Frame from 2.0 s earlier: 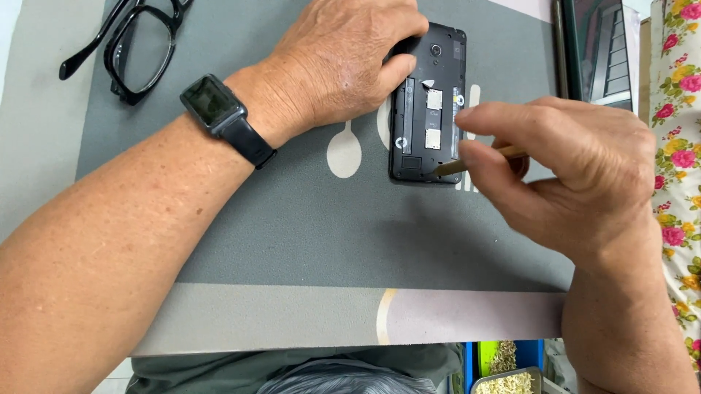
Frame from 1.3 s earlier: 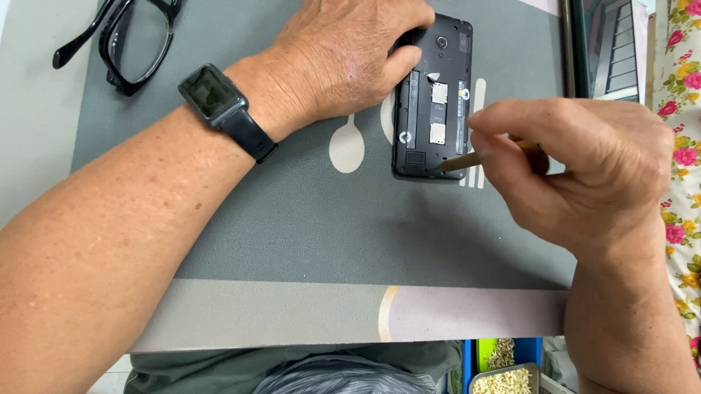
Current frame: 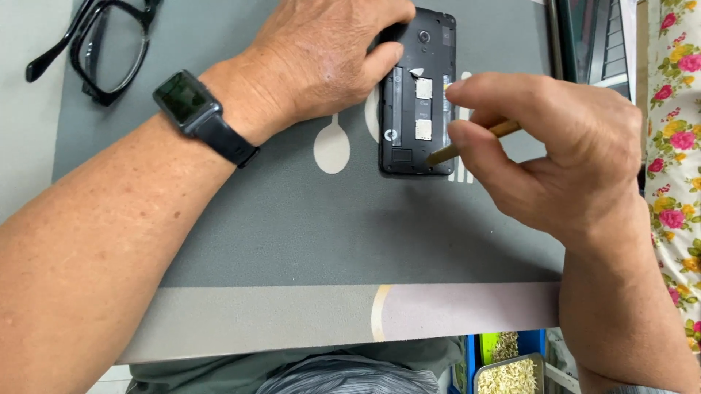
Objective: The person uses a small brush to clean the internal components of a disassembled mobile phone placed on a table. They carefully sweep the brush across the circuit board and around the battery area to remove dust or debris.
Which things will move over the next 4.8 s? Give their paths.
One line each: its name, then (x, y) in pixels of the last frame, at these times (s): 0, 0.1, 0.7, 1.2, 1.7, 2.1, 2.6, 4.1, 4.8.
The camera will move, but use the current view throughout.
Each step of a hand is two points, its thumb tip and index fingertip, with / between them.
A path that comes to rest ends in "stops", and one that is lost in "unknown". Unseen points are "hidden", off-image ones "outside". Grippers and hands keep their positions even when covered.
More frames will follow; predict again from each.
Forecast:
left hand: (392, 45)/(390, 38) (392, 47)/(390, 39) (392, 46)/(388, 40) (393, 47)/(394, 36) (393, 44)/(394, 35) (392, 45)/(393, 36) (393, 45)/(394, 34) (393, 47)/(391, 37) (397, 47)/(402, 28)
right hand: (459, 114)/(460, 98) (466, 117)/(453, 101) (456, 121)/(454, 97) (448, 132)/(455, 94) (456, 118)/(452, 106) (483, 145)/(437, 125) (453, 128)/(448, 115) (451, 112)/(468, 119) (477, 117)/(459, 100)

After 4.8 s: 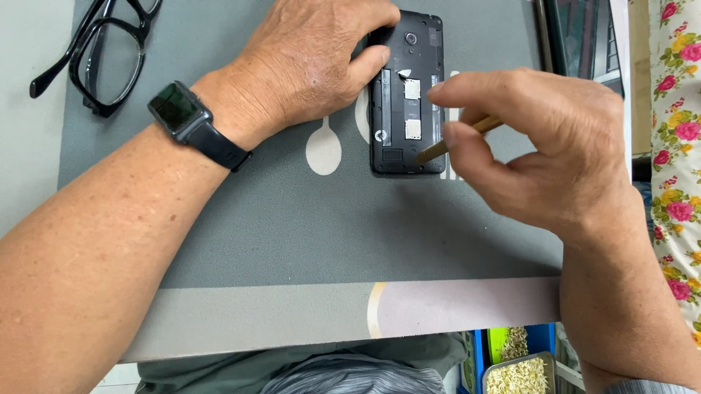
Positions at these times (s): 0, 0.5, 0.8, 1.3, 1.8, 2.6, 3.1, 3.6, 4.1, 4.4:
thin gold screwdriver-like tool: (467, 135) (465, 145) (467, 138) (468, 144) (464, 147) (468, 146) (468, 138) (468, 140) (464, 143) (460, 148)
right hand: (459, 116)/(440, 101) (461, 139)/(420, 134) (445, 127)/(429, 106) (440, 121)/(427, 115) (444, 132)/(420, 123) (452, 136)/(426, 127) (436, 128)/(436, 100) (452, 111)/(446, 109) (480, 115)/(444, 117) (462, 130)/(426, 128)

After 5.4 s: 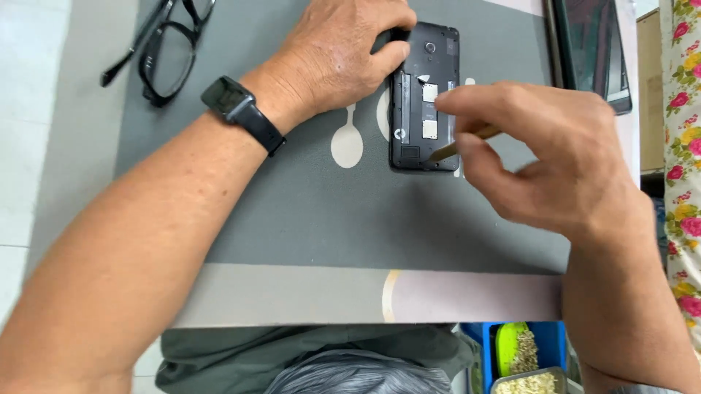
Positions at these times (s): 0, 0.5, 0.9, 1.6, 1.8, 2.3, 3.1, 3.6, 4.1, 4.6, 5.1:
thin gold screwdriver-like tool: (474, 137) (432, 126) (407, 117) (456, 133) (470, 136) (466, 137) (467, 141) (452, 139) (451, 141) (447, 143) (433, 134)
left hand: (397, 45)/(399, 42) (357, 54)/(365, 36) (339, 51)/(347, 40) (379, 31)/(379, 37) (393, 28)/(397, 35) (399, 22)/(397, 34) (400, 19)/(395, 32) (399, 22)/(397, 30) (399, 22)/(393, 34) stops
right hand: (478, 126)/(444, 110) (442, 123)/(395, 90) (393, 104)/(380, 78) (427, 98)/(440, 75) (459, 108)/(458, 75) (458, 105)/(459, 92) (474, 109)/(462, 79) (465, 108)/(448, 88) (460, 106)/(444, 88) (451, 118)/(431, 111) (440, 122)/(409, 80)

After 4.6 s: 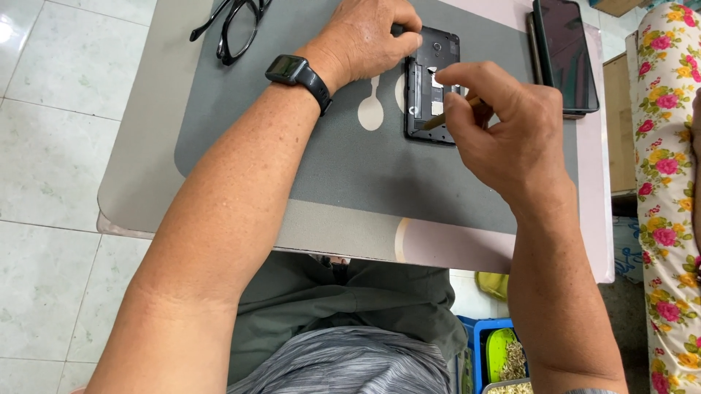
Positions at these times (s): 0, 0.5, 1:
right hand: (458, 93)/(443, 87) (450, 95)/(429, 61) (437, 91)/(429, 71)

